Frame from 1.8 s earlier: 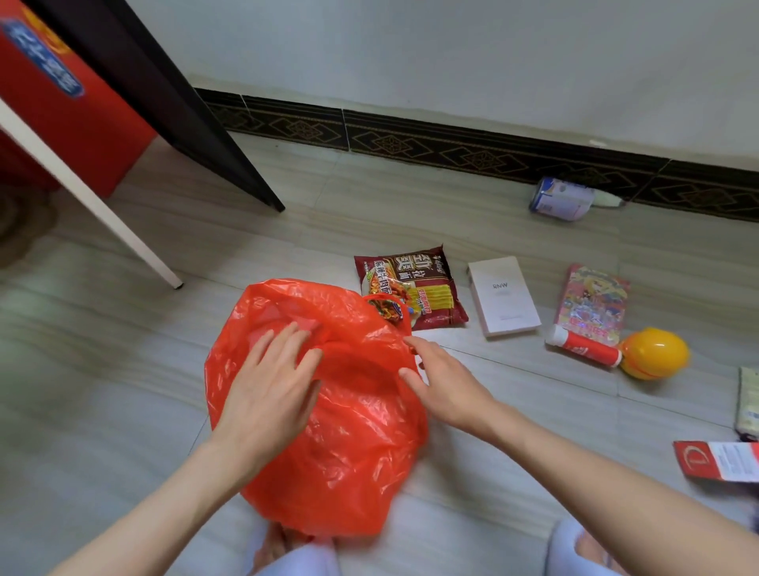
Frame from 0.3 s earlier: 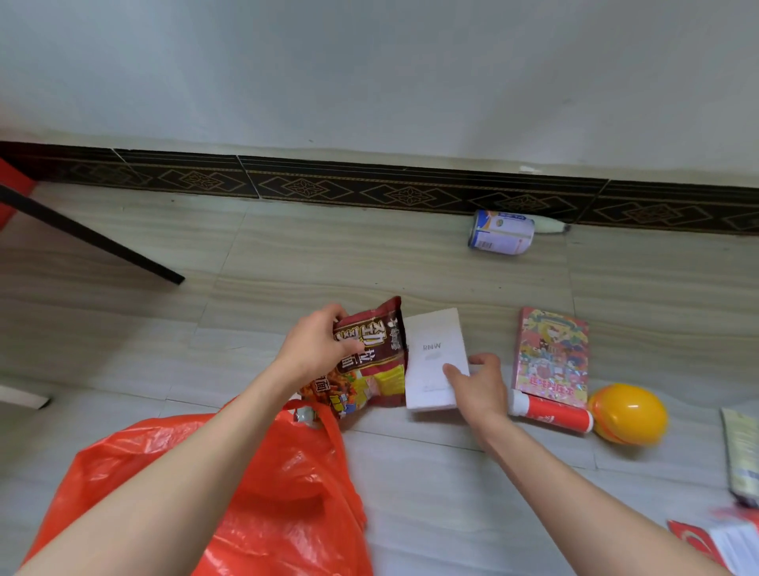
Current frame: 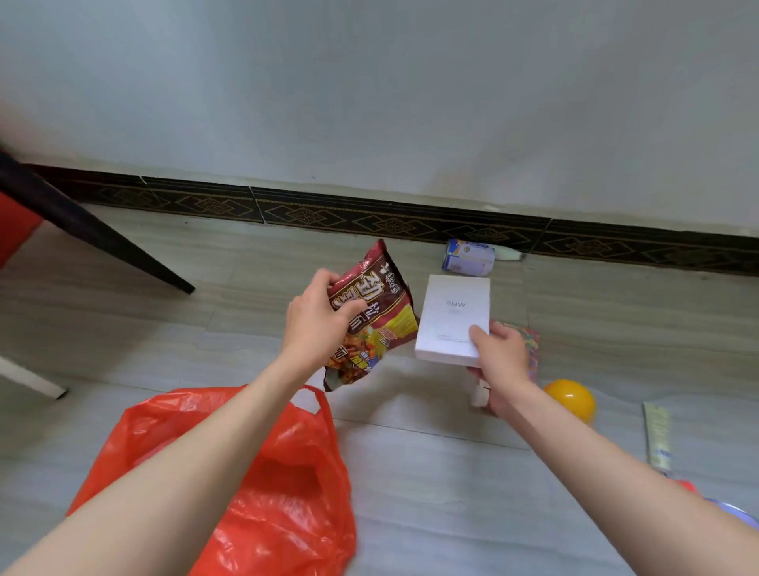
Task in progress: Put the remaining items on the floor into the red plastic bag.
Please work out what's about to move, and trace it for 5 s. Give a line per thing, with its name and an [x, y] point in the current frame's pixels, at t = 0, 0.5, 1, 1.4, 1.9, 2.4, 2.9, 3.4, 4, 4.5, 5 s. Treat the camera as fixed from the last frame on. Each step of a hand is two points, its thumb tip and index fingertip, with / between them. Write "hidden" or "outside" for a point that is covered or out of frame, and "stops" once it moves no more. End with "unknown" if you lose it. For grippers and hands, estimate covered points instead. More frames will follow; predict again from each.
maroon instant noodle packet: [368, 315] [200, 538] [185, 517] [158, 552] stops
flat white box: [454, 318] [349, 500] [273, 500] [227, 511] [212, 472] stops
red bottle with white cap: [482, 393] [482, 393] [482, 393] [482, 393] [482, 393] [482, 393] [508, 414] hidden hidden hidden [138, 465]
round yellow-orange toy: [570, 401] [570, 401] [570, 401] [570, 401] [570, 401] [570, 401] [558, 402] [497, 444] [262, 495] [269, 474] [278, 479]
left hand: [364, 296]/[346, 287] [184, 503]/[152, 495] [141, 549]/[146, 523] [69, 552]/[31, 532] [109, 570]/[88, 511] [425, 452]/[446, 399] [454, 450]/[480, 423] [400, 422]/[410, 403] [101, 527]/[126, 496] [129, 502]/[145, 468] [301, 438]/[318, 385]
right hand: [468, 329]/[476, 327] [376, 499]/[376, 499] [295, 519]/[288, 497] [248, 540]/[254, 519] [252, 541]/[265, 486] [539, 416]/[539, 373] [552, 413]/[555, 368] [487, 463]/[488, 396] [235, 526]/[252, 451] [264, 492]/[261, 458] [444, 426]/[443, 378]

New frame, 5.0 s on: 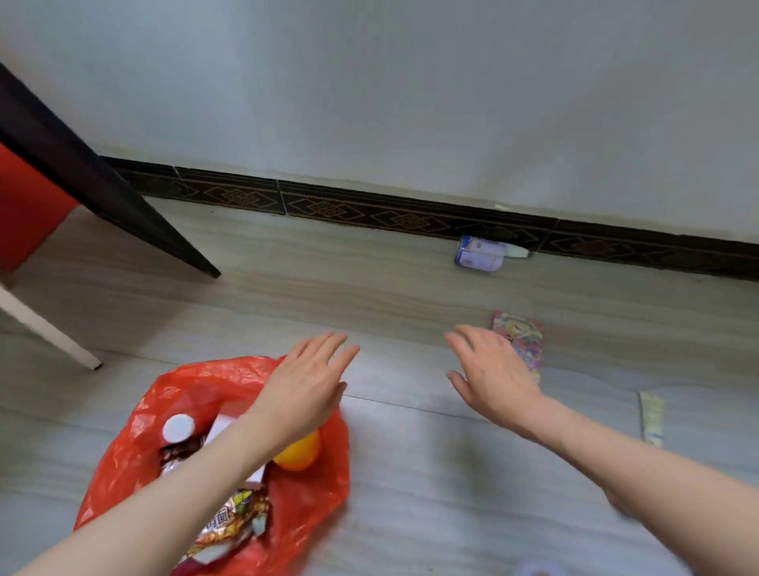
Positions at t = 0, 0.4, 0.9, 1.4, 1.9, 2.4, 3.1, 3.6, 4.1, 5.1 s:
red plastic bag: [219, 475] [219, 475] [219, 475] [219, 475] [219, 475] [219, 475] [219, 475] [219, 475] [230, 473] [263, 447]
pink cartoon box: [521, 341] [521, 341] [513, 335] [502, 373] [472, 411] [371, 436] [286, 425] [280, 411] stops
lavender drink can: [480, 253] [480, 253] [485, 253] [470, 291] [408, 377] [271, 436] [177, 441] [237, 512] [296, 491] [291, 494]
left hand: [329, 406]/[345, 359] [419, 340]/[430, 308] [472, 268]/[479, 230] [460, 307]/[462, 277] [412, 384]/[401, 352] [269, 448]/[260, 389] [192, 457]/[163, 411] [244, 540]/[230, 478] [305, 515]/[308, 453] [628, 534]/[668, 475]
right hand: [458, 401]/[459, 357] [506, 359]/[516, 324] [505, 352]/[515, 306] [496, 373]/[533, 335] [486, 404]/[509, 404] [398, 433]/[407, 439] [266, 460]/[271, 439] [320, 475]/[339, 493] [355, 506]/[350, 514] outside

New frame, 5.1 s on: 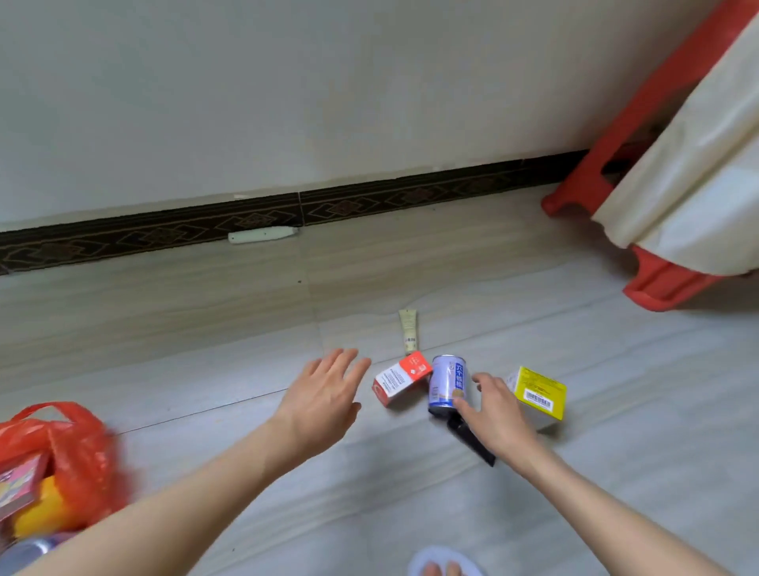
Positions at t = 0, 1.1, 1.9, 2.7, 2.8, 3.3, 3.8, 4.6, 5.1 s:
red plastic bag: [53, 487] [53, 487] [53, 487] [7, 558] [15, 557] [9, 543] stops
lavender drink can: [447, 384] [212, 362] outside outside outside hidden hidden hidden outside
red and white carton: [401, 378] [42, 413] outside stops
black tube: [472, 439] [472, 439] [472, 439] [472, 439] [472, 439] [472, 439] [472, 439] [470, 441] [362, 393]
yellow box: [536, 398] [536, 398] hidden hidden hidden hidden hidden [523, 403] [435, 381]
left hand: [346, 427]/[359, 368] [3, 429]/outside outside outside outside outside [318, 357]/[330, 290] [437, 482]/[443, 459] [360, 387]/[358, 371]
right hand: [457, 397]/[470, 380] [183, 397]/[217, 348] outside outside outside outside [468, 358]/[481, 298] [520, 433]/[535, 389] [432, 424]/[443, 366]

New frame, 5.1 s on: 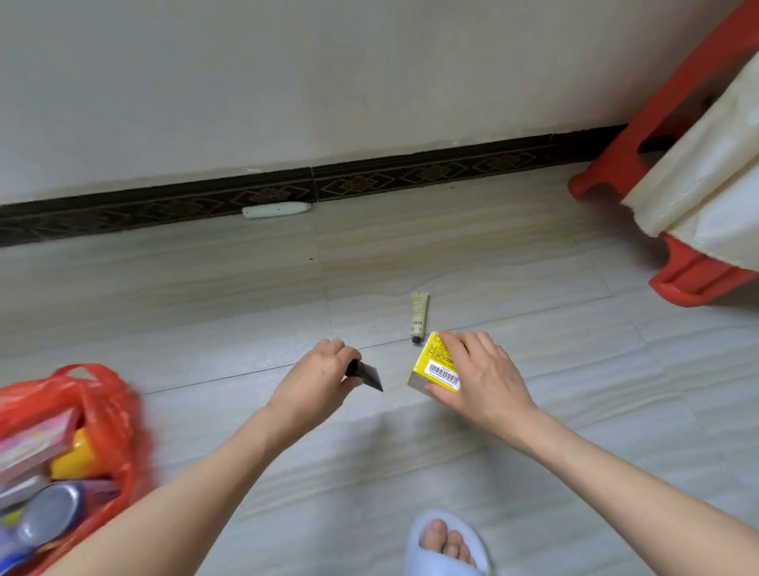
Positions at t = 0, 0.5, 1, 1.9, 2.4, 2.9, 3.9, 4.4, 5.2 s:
black tube: [363, 374] outside outside outside stops
yellow box: [438, 366] [35, 388] outside outside stops
pale green cream tube: [419, 316] [419, 316] [419, 316] [419, 316] [416, 306] [376, 273] [321, 273] [121, 327] outside
white electric toothbrush handle: [276, 210] [276, 210] [276, 210] [276, 210] [276, 210] [276, 210] [243, 244] outside outside
left hand: [361, 368]/[360, 353] outside outside outside [240, 350]/[248, 314] [270, 263]/[274, 240] [223, 257]/[224, 248] outside outside
right hand: [429, 408]/[445, 352] outside outside [111, 350]/[102, 308] [403, 310]/[428, 298] [376, 286]/[380, 265] [325, 283]/[325, 266] [118, 337]/[113, 310] outside

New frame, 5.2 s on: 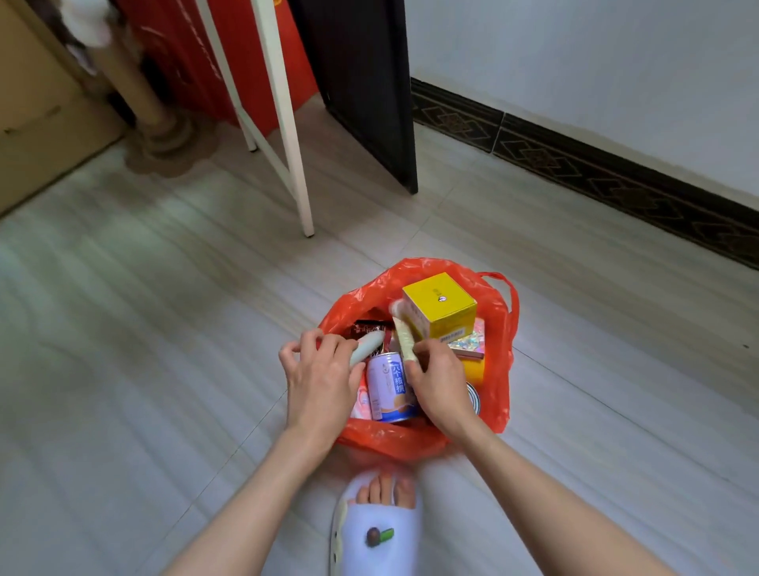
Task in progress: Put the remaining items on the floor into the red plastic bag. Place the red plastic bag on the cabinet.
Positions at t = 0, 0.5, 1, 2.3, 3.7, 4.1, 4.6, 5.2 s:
red plastic bag: [415, 359] [410, 361] [408, 341] [435, 296] hidden hidden hidden hidden
round yellow-orange toy: [472, 371] [472, 371] [472, 371] [482, 347] hidden hidden hidden hidden
pink cartoon box: [467, 338] [467, 338] [467, 338] [453, 303] hidden hidden hidden hidden
lavender drink can: [470, 400] [470, 400] [470, 400] [453, 355] hidden hidden hidden hidden
lavender drink can: [390, 386] [390, 386] [390, 386] [396, 358] hidden hidden hidden hidden
yellow box: [439, 309] [439, 309] [439, 309] [416, 272] hidden hidden hidden hidden
pale green cream tube: [406, 340] [418, 360] [418, 360] hidden hidden hidden hidden hidden
white electric toothbrush handle: [364, 348] [376, 326] [376, 326] hidden hidden hidden hidden hidden
left hand: [359, 363]/[351, 353] [323, 350]/[316, 339] [316, 286]/[318, 288] [332, 333]/[340, 351] unknown
right hand: [412, 359]/[415, 346] [505, 308]/[503, 303] [495, 278]/[492, 291] [527, 293]/[549, 292] unknown

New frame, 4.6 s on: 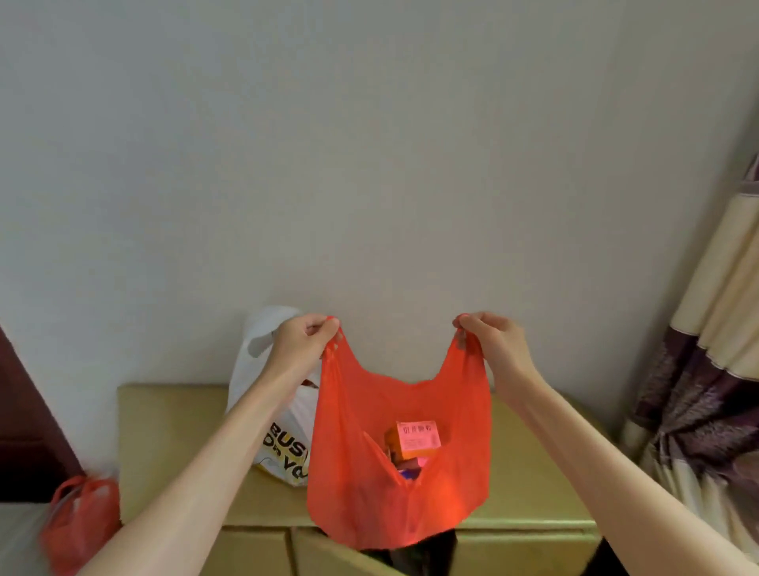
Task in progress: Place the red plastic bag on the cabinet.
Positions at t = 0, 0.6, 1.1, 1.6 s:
red plastic bag: [400, 457] [415, 341] [425, 340] [426, 358]
yellow box: [414, 438] [424, 337] [434, 335] [432, 338]
left hand: [335, 320]/[345, 333] [386, 280]/[391, 285] [393, 294]/[400, 296] [396, 321]/[401, 322]
right hand: [459, 321]/[454, 326] [459, 282]/[454, 283] [457, 291]/[454, 296] [455, 325]/[454, 328]

